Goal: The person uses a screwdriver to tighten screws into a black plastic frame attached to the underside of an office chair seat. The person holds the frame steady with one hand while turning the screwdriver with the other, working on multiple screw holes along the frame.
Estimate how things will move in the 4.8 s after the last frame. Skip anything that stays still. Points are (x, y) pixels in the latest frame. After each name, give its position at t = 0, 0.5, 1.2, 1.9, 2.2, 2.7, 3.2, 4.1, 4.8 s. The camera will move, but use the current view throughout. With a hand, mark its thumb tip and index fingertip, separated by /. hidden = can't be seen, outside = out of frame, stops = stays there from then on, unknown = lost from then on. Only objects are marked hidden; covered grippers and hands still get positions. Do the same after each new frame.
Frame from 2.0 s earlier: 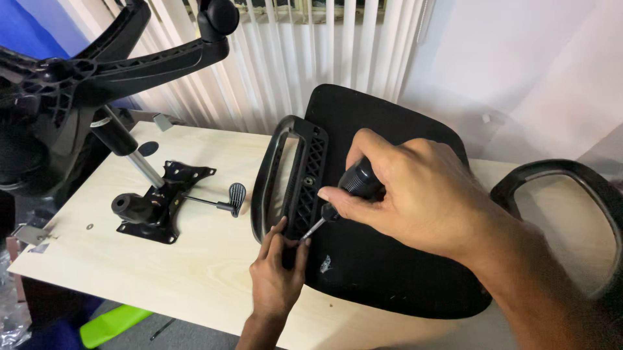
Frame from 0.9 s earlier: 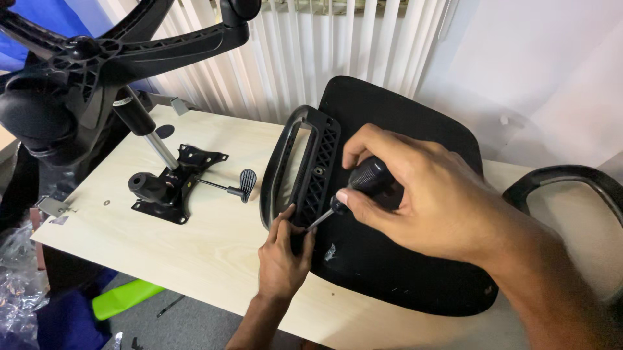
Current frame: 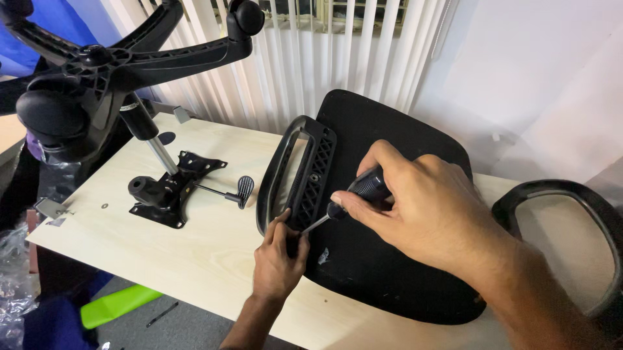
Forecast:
right hand: (339, 203)/(369, 181) (347, 214)/(350, 177) (347, 221)/(348, 185) (339, 222)/(354, 185) (347, 216)/(351, 176) (334, 204)/(376, 184) (339, 210)/(358, 172) (344, 203)/(360, 158) (347, 188)/(386, 182)

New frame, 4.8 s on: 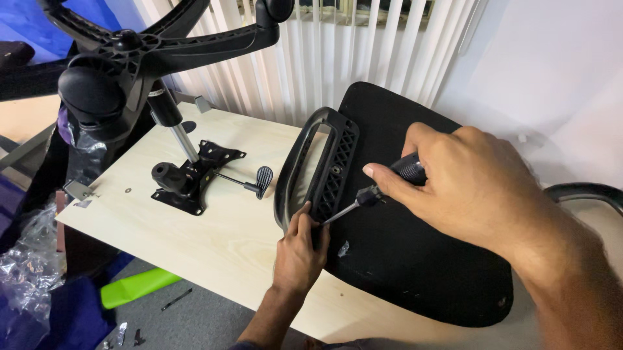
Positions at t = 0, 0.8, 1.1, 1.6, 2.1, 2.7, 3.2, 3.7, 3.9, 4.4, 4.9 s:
black-handled screwdriver: (377, 190) (364, 187) (366, 187) (372, 186) (379, 187) (383, 187) (371, 180) (384, 191) (379, 197) (374, 195) (375, 191)
left hand: (325, 227)/(311, 225) (325, 223)/(312, 223) (326, 225)/(311, 212) (326, 223)/(313, 216) (330, 227)/(313, 215) (326, 227)/(315, 227) stops
right hand: (379, 181)/(419, 176) (349, 192)/(363, 151) (362, 196)/(362, 162) (363, 194)/(373, 154) (374, 175)/(402, 163) (387, 188)/(395, 150) (369, 179)/(394, 148) (395, 200)/(404, 161) (392, 206)/(398, 168) (383, 203)/(400, 174) (384, 199)/(394, 154)

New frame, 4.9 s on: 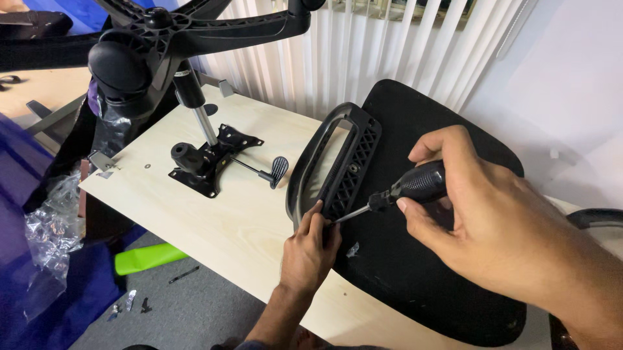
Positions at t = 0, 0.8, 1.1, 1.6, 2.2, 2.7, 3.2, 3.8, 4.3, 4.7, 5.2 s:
black-handled screwdriver: (390, 195) (401, 202) (398, 201) (386, 202) (380, 190) (383, 191) (384, 185) (391, 193) (398, 192) (404, 183) (404, 188)
left hand: (336, 228)/(323, 226) (336, 229)/(322, 225) (336, 228)/(324, 225) (336, 228)/(328, 221) (336, 227)/(328, 221) (341, 227)/(331, 221) (345, 225)/(335, 221) (343, 225)/(327, 219) stops
right hand: (398, 205)/(414, 159) (418, 198)/(474, 193) (412, 201)/(451, 191) (393, 220)/(401, 190) (384, 192)/(409, 144) (397, 196)/(413, 161) (401, 190)/(416, 155) (404, 206)/(409, 170) (406, 191)/(412, 173) (411, 176)/(429, 153) (410, 170)/(436, 168)

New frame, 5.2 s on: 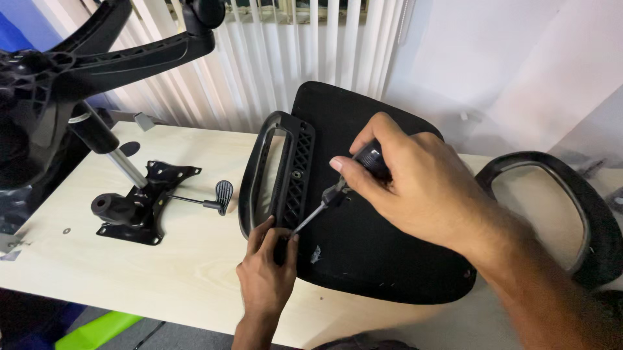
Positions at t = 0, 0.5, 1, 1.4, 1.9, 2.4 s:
black-handled screwdriver: (341, 188) (336, 187) (336, 191) (334, 198) stops
right hand: (341, 169)/(365, 161) (335, 182)/(346, 159) (351, 203)/(344, 174) (345, 212)/(345, 186) (340, 202)/(347, 174) (340, 196)/(355, 159)

